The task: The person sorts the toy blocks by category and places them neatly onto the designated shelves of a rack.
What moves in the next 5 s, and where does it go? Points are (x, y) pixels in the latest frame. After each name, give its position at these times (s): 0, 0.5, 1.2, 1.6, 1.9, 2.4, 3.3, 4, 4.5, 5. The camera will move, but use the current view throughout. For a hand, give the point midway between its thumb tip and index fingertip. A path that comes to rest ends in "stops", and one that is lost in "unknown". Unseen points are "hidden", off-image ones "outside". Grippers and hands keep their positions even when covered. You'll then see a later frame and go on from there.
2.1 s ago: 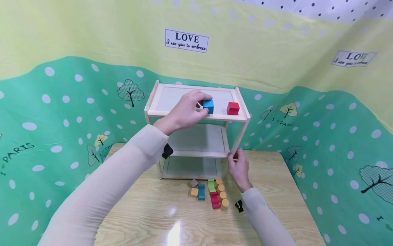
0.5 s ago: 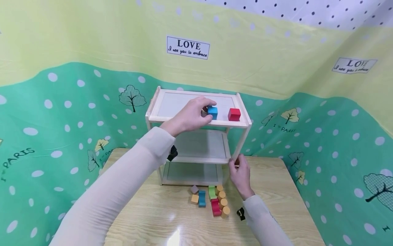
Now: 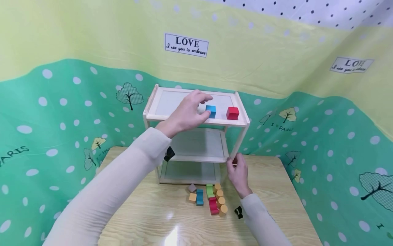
left hand: (209, 105) (210, 116) (211, 139) (209, 151) (208, 158) (203, 166) (199, 175) (196, 181) (194, 183) (193, 185)

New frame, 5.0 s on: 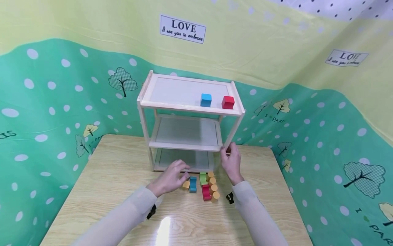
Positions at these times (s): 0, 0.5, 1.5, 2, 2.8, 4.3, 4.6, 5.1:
left hand: (187, 174) (185, 181) (185, 187) (185, 187) (184, 188) (185, 190) (184, 190) (180, 189)

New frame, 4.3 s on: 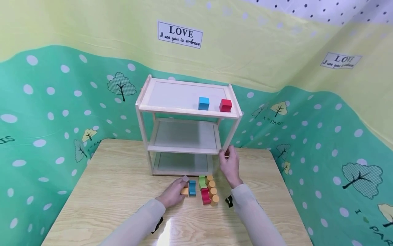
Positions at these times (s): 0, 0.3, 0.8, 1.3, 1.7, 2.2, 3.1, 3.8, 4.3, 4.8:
yellow cube block: (185, 191) (184, 192) (180, 191) (177, 190) (177, 187) (180, 180) (177, 160) (178, 145) (177, 136) (179, 119)
left hand: (184, 193) (183, 194) (179, 192) (176, 192) (176, 189) (179, 182) (177, 162) (177, 146) (176, 137) (178, 118)

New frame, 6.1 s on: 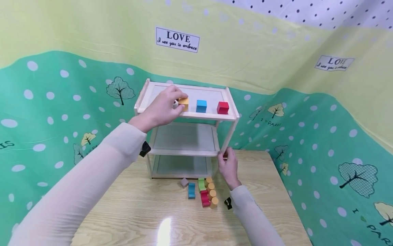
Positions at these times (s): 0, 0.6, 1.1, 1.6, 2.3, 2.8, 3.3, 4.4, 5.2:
left hand: (183, 101) (184, 102) (183, 101) (174, 100) (178, 127) (180, 146) (181, 162) (180, 176) (178, 179)

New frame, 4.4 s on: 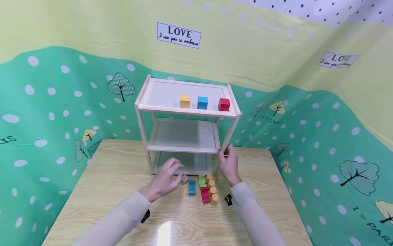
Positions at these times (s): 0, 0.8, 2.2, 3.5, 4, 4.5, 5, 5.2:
left hand: (180, 173) (178, 176) (182, 181) stops

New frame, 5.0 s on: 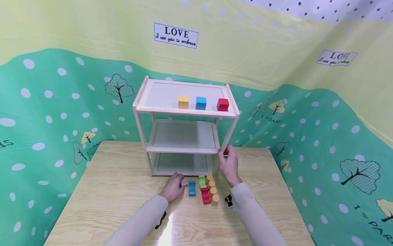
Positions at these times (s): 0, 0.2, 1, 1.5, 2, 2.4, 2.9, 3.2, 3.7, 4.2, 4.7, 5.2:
grey cube block: (184, 182) (184, 182) (180, 183) (174, 180) (172, 181) (171, 179) (169, 176) (168, 174) (168, 169) (166, 160) (160, 149) (157, 138)
left hand: (181, 184) (181, 184) (178, 183) (172, 183) (170, 183) (168, 181) (166, 178) (166, 177) (165, 171) (162, 163) (156, 151) (153, 138)

